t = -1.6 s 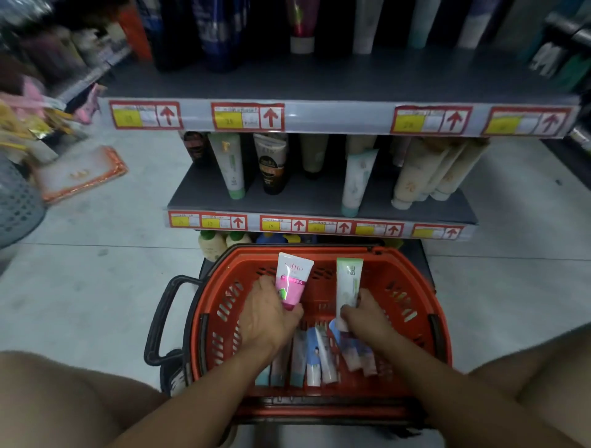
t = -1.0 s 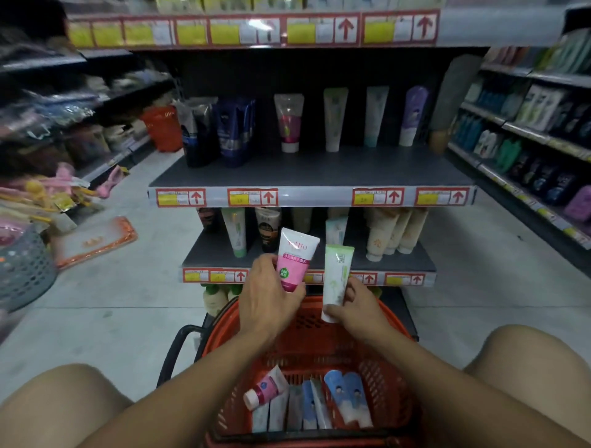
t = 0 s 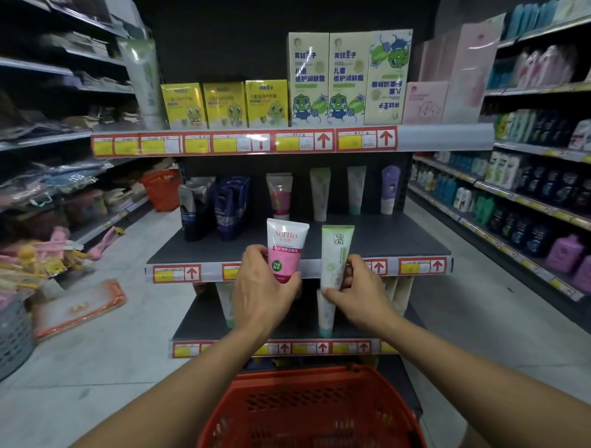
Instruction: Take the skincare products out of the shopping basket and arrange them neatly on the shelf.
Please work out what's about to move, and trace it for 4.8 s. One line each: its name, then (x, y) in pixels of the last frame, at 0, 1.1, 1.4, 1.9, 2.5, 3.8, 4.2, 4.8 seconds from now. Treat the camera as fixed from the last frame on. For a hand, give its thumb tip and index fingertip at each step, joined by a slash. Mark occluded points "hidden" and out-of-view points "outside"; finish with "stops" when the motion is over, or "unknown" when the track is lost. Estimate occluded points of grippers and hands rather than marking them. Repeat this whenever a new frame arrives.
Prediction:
pink and white Softto tube: (285, 249) (279, 223) (280, 216) (280, 208) stops
green and white tube: (334, 259) (327, 214) (326, 209) (323, 200) stops
left hand: (300, 271)/(270, 253) (292, 235)/(267, 225) (294, 229)/(268, 222) (292, 224)/(267, 214) (290, 219)/(268, 215) (291, 220)/(269, 214) (292, 228)/(264, 216) (279, 241)/(274, 232)
right hand: (324, 291)/(335, 266) (319, 240)/(335, 237) (319, 237)/(332, 238) (316, 226)/(329, 222) (316, 222)/(328, 225) (316, 223)/(327, 226) (314, 226)/(326, 222) (322, 244)/(329, 237)

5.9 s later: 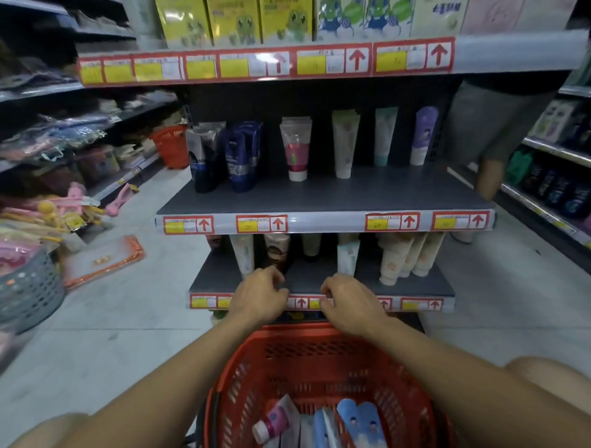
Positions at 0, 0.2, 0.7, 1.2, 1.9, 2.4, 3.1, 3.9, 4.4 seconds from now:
pink and white Softto tube: (275, 420) (275, 420) (275, 420) (284, 407) (286, 417) (287, 406) (286, 358) (303, 272) (316, 223)
green and white tube: (332, 429) (332, 429) (332, 429) (332, 429) (329, 429) (326, 409) (336, 363) (367, 277) (374, 231)
left hand: (284, 288)/(284, 280) (283, 312)/(281, 309) (280, 364)/(281, 364) (285, 404)/(274, 394) (289, 429)/(273, 410) (288, 421)/(271, 405) (296, 383)/(272, 365) (323, 304)/(289, 276) (334, 256)/(297, 227)
right hand: (321, 295)/(322, 292) (320, 318)/(324, 322) (328, 376)/(330, 380) (327, 414)/(336, 422) (326, 442)/(341, 436) (324, 432)/(333, 429) (329, 391)/(343, 381) (353, 304)/(369, 295) (360, 262)/(376, 248)

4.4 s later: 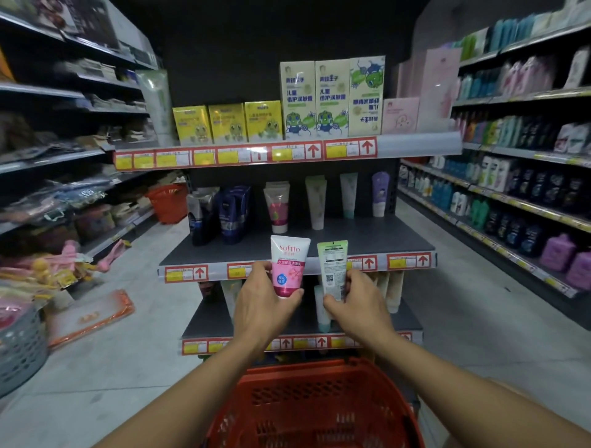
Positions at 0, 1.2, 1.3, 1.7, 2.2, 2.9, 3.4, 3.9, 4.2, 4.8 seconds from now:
pink and white Softto tube: (288, 265) (274, 217) (274, 220) (274, 220) (276, 213) stops
green and white tube: (333, 270) (320, 216) (322, 217) (323, 220) (321, 213) (318, 210) stops
left hand: (304, 291)/(275, 269) (286, 231)/(262, 219) (287, 235)/(264, 222) (288, 238)/(264, 227) (288, 232)/(269, 221) (290, 230)/(272, 221) (288, 228)/(272, 223) (287, 229)/(271, 223) (291, 234)/(269, 222) (278, 240)/(278, 228)
right hand: (325, 295)/(338, 284) (311, 231)/(323, 222) (313, 234)/(326, 223) (316, 243)/(330, 244) (309, 236)/(326, 238) (309, 232)/(324, 235) (312, 232)/(324, 236) (312, 233)/(324, 236) (311, 232)/(325, 227) (325, 242)/(328, 235)

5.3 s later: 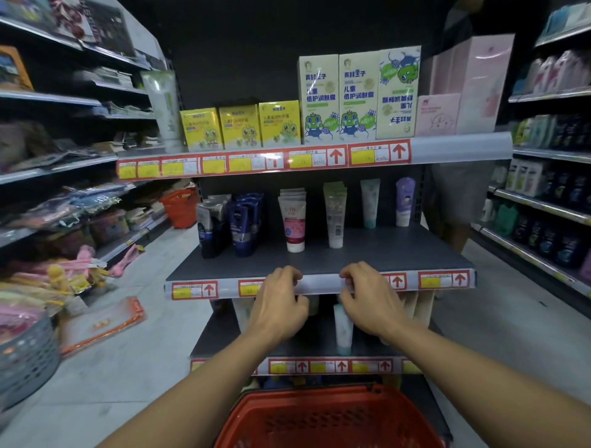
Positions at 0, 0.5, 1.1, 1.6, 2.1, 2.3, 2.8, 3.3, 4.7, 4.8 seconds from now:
white tube with teal cap: hidden outside outside outside outside outside outside (306, 430) (390, 221) (391, 216)
blue cartoon tube: hidden outside outside outside outside outside outside (364, 427) (436, 224) (434, 222)
left hand: (302, 293)/(300, 273) (306, 368)/(304, 350) outside outside outside outside outside outside/(295, 440) (402, 243)/(378, 224) (403, 236)/(379, 219)
right hand: (343, 287)/(341, 273) (342, 365)/(341, 357) outside outside outside outside outside outside/(372, 435) (424, 247)/(451, 222) (422, 244)/(450, 220)

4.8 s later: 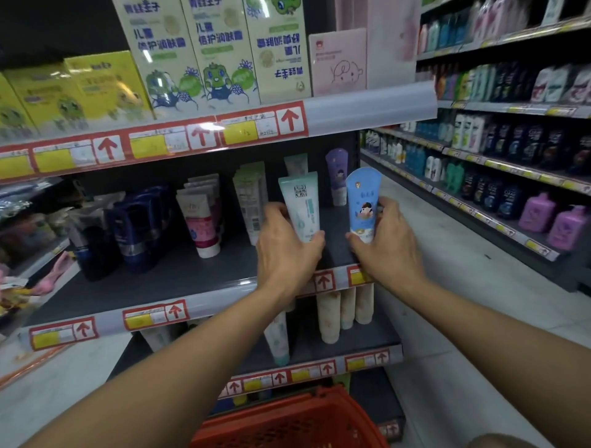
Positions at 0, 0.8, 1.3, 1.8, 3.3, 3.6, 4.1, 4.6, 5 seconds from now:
white tube with teal cap: (302, 207) (308, 210) (305, 194) (303, 187) (302, 185) (302, 183) (301, 189) stops
blue cartoon tube: (363, 203) (357, 208) (348, 188) (344, 179) (342, 177) (342, 177) (339, 181) stops
left hand: (321, 229)/(290, 211) (324, 238)/(298, 228) (316, 223)/(292, 210) (313, 214)/(289, 202) (312, 214)/(288, 206) (309, 207)/(272, 196) (323, 226)/(305, 210) (282, 250)/(271, 223) (228, 292)/(219, 266)
right hand: (349, 233)/(377, 201) (347, 241)/(365, 233) (339, 220)/(356, 211) (333, 209)/(354, 202) (339, 207)/(353, 202) (336, 203)/(358, 201) (336, 226)/(348, 217) (307, 246)/(323, 241) (258, 281)/(274, 268)

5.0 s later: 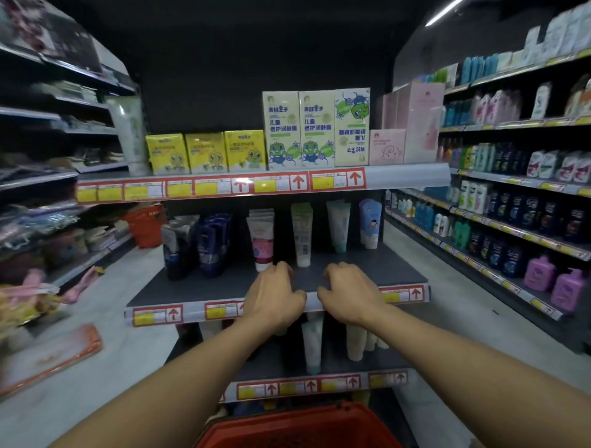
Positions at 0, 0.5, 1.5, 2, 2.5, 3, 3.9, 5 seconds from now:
white tube with teal cap: hidden hidden outside outside outside outside (301, 415) (367, 240)
blue cartoon tube: hidden outside outside outside outside outside (340, 400) (406, 244)
left hand: (299, 290)/(290, 272) (278, 355)/(271, 335) outside outside outside outside outside/(289, 433) (375, 265)/(352, 254)
right hand: (320, 285)/(329, 279) (285, 352)/(290, 346) outside unknown

